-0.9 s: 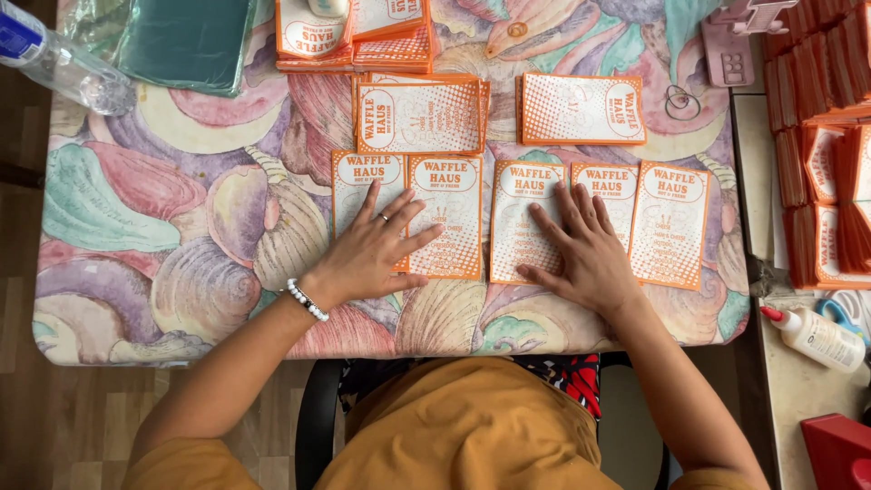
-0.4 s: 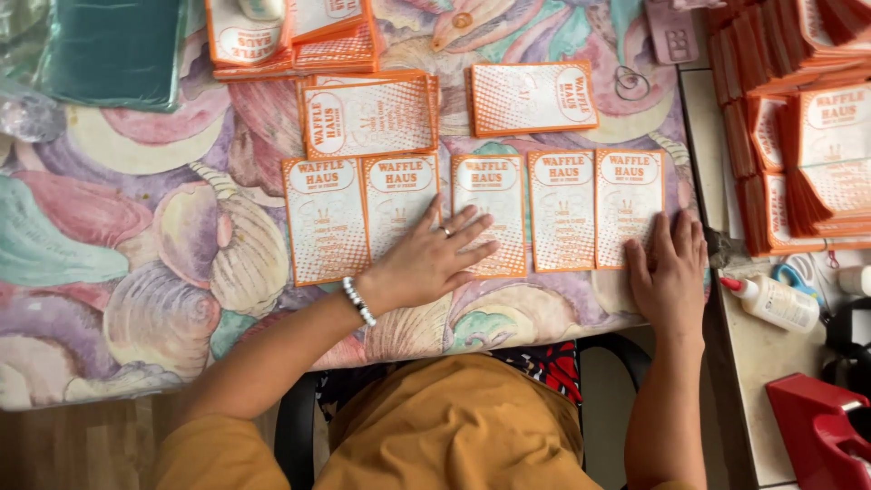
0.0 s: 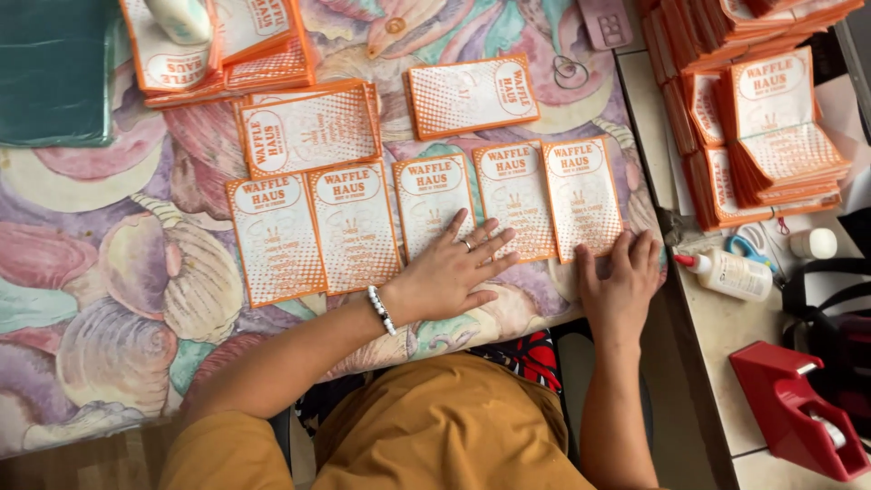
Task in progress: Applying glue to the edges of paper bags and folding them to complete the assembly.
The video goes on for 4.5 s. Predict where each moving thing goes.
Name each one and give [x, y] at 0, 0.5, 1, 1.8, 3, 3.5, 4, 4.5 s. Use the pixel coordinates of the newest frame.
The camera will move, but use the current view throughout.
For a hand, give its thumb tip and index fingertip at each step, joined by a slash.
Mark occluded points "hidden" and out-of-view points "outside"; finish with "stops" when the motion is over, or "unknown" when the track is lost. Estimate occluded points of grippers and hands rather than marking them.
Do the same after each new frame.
orange and white Waffle Haus paper bag: [582, 199] [574, 202] [512, 234] [554, 234] [539, 227] stops
white glue bottle with red nozzle: [732, 275] [732, 275] [732, 275] [732, 275] [804, 284] [685, 285] [629, 292] [576, 298]
left hand: [498, 297]/[519, 257] [507, 290]/[531, 243] [516, 263]/[544, 256] [508, 275]/[502, 276] [483, 300]/[498, 280] [483, 297]/[495, 280] [477, 292]/[487, 284] [483, 295]/[492, 287]
right hand: [579, 250]/[624, 234] [584, 255]/[586, 245] [533, 286]/[559, 242] [614, 279]/[630, 229] [789, 289]/[836, 292] [675, 275]/[712, 255] outside [570, 285]/[592, 283]

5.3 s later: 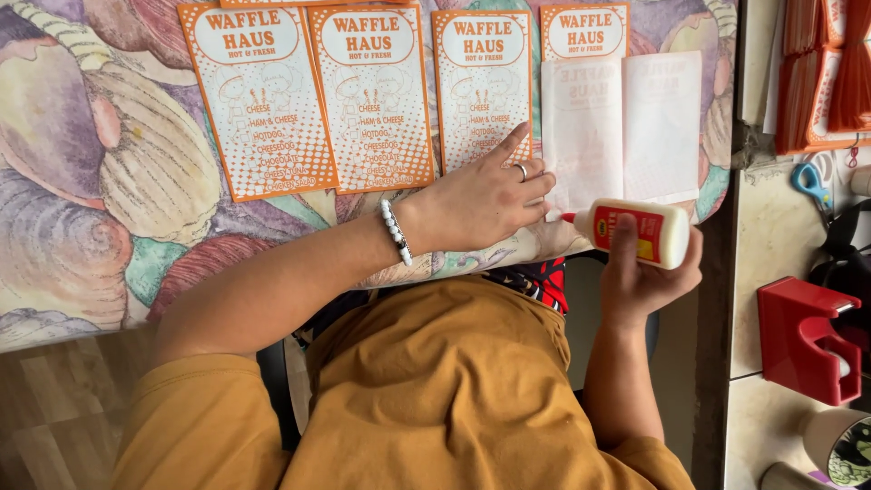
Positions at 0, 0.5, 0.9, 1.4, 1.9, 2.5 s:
white glue bottle with red nozzle: [634, 231] [642, 231] [648, 232] [661, 232] [682, 234] [689, 234]
right hand: [625, 217]/[650, 229] [641, 212]/[670, 222] [645, 215]/[680, 223] [658, 215]/[693, 229] [683, 218]/[723, 230] [691, 219]/[729, 234]

